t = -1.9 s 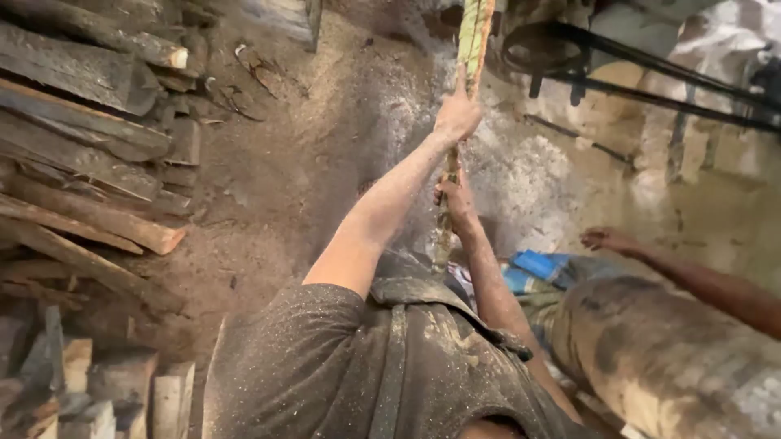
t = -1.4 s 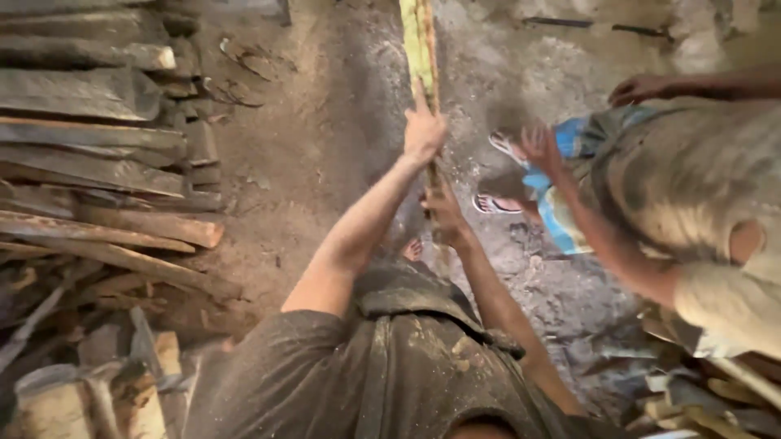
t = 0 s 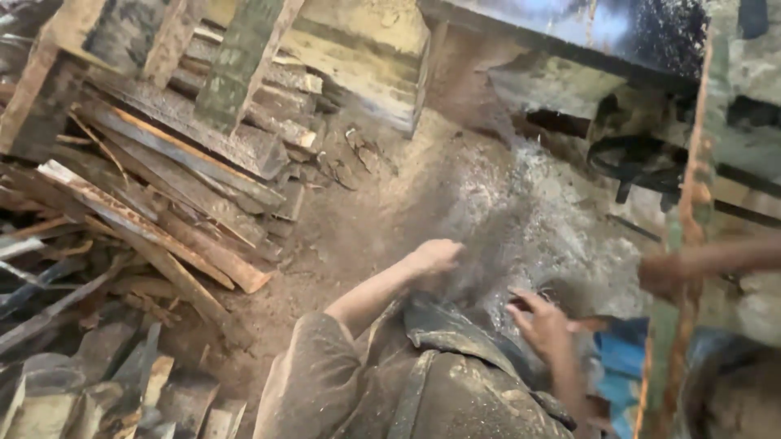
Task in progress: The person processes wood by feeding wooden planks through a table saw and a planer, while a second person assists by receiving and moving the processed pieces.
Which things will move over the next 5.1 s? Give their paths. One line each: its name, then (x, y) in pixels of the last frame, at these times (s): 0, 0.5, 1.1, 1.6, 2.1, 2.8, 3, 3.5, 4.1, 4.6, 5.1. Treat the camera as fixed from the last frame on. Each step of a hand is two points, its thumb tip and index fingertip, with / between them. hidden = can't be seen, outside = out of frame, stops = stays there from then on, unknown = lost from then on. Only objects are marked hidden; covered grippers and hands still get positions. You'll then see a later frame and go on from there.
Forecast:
left hand: (455, 265)/(460, 255) (443, 217)/(441, 212) outside outside outside outside outside outside outside outside outside
right hand: (513, 309)/(517, 291) (572, 209)/(568, 194) (612, 156)/(613, 149) (615, 126)/(612, 125) (625, 52)/(636, 30) outside outside outside outside outside (593, 0)/outside

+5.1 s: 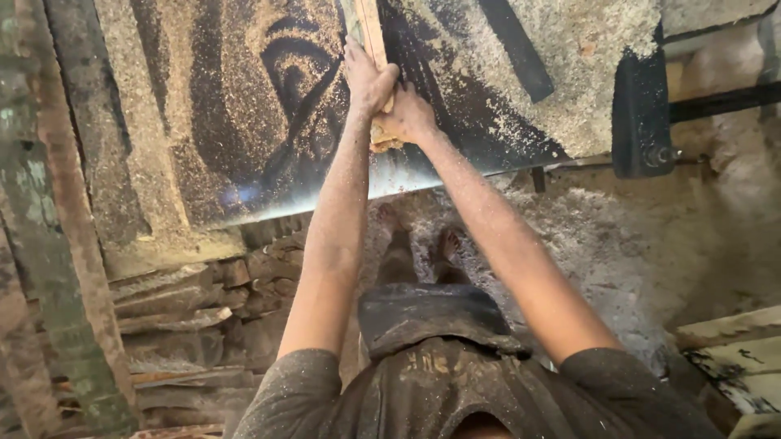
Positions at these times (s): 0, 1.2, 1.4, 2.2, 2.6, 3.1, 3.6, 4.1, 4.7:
long bark-sided wood slab: (364, 55) (381, 131) (382, 140) (395, 191) (405, 224) (411, 264) (418, 297) (423, 309) (436, 351)
pale flat sawn board: (377, 51) (396, 126) (398, 135) (413, 189) (420, 221) (428, 262) (436, 297) (440, 308) (451, 351)
left hand: (390, 70)/(343, 37) (409, 141)/(362, 108) (411, 152)/(366, 120) (428, 205)/(383, 176) (438, 245)/(382, 211) (446, 284)/(393, 247) (453, 317)/(402, 280) (456, 336)/(404, 300) (467, 374)/(417, 340)
right hand: (368, 115)/(398, 77) (386, 187)/(411, 146) (388, 197)/(411, 155) (401, 256)/(410, 216) (412, 276)/(418, 245) (421, 317)/(430, 284) (427, 354)/(433, 320) (431, 360)/(440, 325) (439, 400)/(451, 361)

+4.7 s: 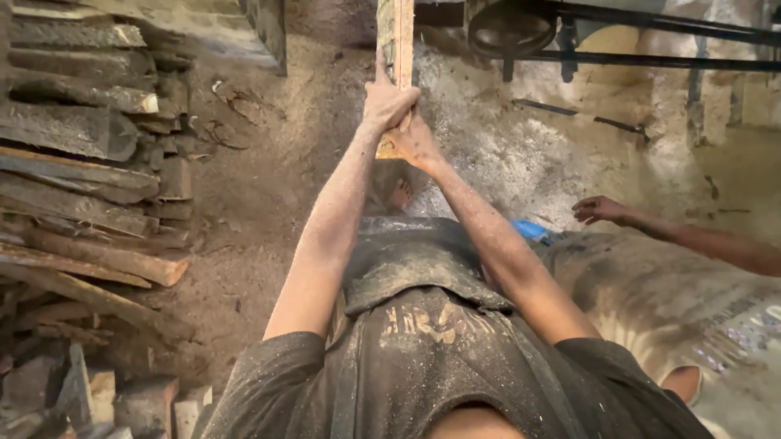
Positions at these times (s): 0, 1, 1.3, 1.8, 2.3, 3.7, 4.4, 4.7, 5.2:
long bark-sided wood slab: (389, 55) (391, 95) (389, 108) (386, 149) (380, 176) (382, 255) (372, 392) (375, 433) (363, 317)
pale flat sawn board: (405, 55) (418, 77) (412, 89) (401, 125) (393, 142) (395, 199) (392, 311) (475, 335) (634, 77)
left hand: (415, 92)/(371, 45) (416, 146)/(370, 101) (414, 162)/(371, 115) (412, 203)/(370, 155) (406, 246)/(364, 199) (409, 314)/(368, 270) outside/(361, 409) outside (379, 395)/(358, 356)
right hand: (379, 128)/(399, 98) (383, 182)/(392, 149) (382, 191)/(393, 157) (382, 225)/(377, 205) (380, 260)/(365, 248) (378, 329)/(373, 309) outside outside outside

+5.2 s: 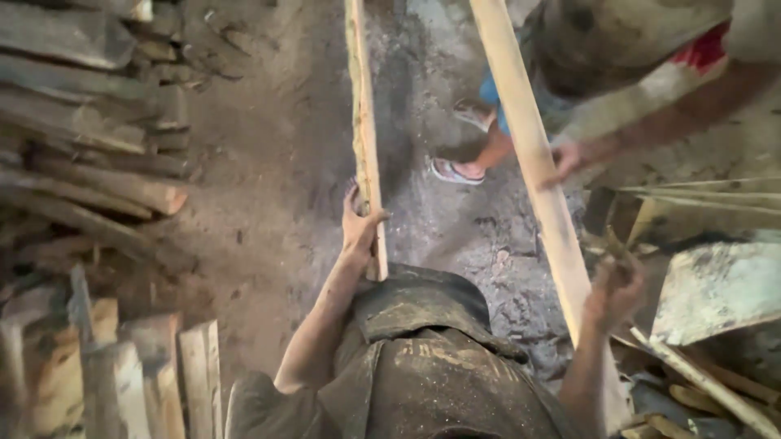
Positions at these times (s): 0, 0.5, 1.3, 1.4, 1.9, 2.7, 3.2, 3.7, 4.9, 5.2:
long bark-sided wood slab: (364, 134) outside hidden hidden hidden hidden hidden outside outside outside
left hand: (385, 215)/(362, 187) outside outside outside outside outside outside outside outside outside
right hand: (608, 259)/(621, 259) (415, 105)/(417, 95) outside outside outside outside outside outside outside outside

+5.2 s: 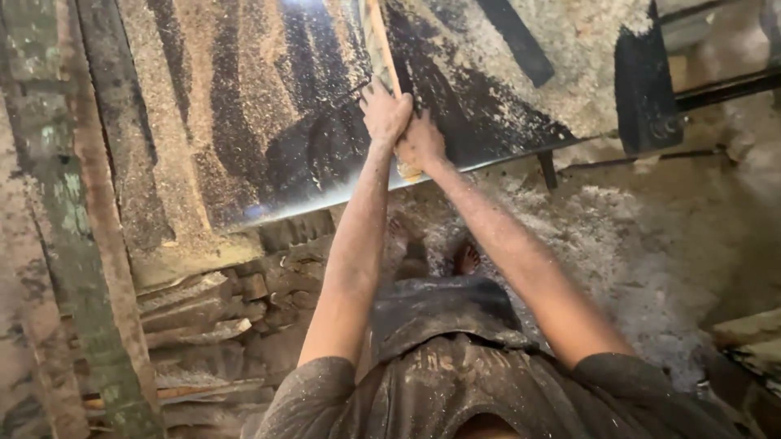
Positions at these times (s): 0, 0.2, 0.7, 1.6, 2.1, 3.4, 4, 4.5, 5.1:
long bark-sided wood slab: (384, 71) (390, 85) (398, 115) (425, 202) (446, 282) (473, 409) (481, 428) outside outside
left hand: (408, 95)/(375, 76) (409, 112)/(375, 89) (418, 143)/(384, 119) (456, 252)/(407, 223) (478, 330)/(428, 295) outside/(457, 435) outside outside outside
right hand: (396, 133)/(408, 111) (400, 149)/(413, 127) (406, 178)/(414, 154) (441, 267)/(442, 244) (464, 355)/(461, 328) outside outside outside outside

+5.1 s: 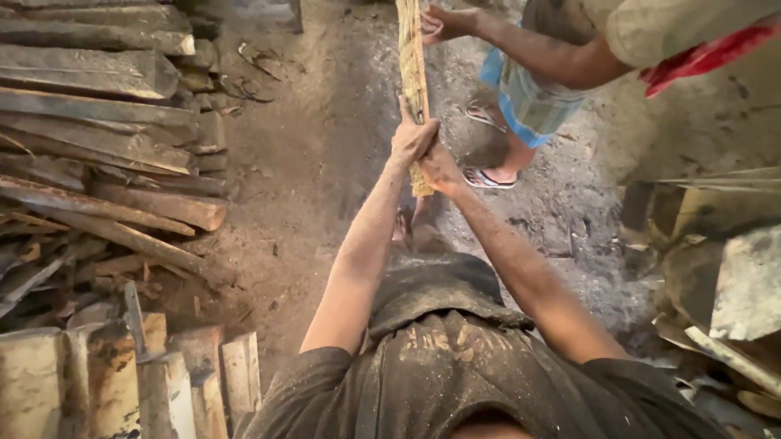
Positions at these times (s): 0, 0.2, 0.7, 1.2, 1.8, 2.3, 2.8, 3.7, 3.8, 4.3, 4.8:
long bark-sided wood slab: (414, 83) (413, 91) (414, 105) (445, 164) (529, 156) (534, 20) (534, 20) hidden hidden hidden hidden
left hand: (435, 123)/(395, 96) (435, 132)/(395, 105) (437, 149)/(394, 121) (478, 236)/(428, 200) (367, 215)/(361, 195) (369, 148)/(362, 134) (364, 49)/(352, 42) outside outside outside outside
right hand: (414, 154)/(417, 133) (419, 168)/(411, 149) (416, 177)/(427, 153) (450, 264)/(455, 242) (584, 295)/(597, 269) (406, 130)/(400, 111) outside outside outside outside outside

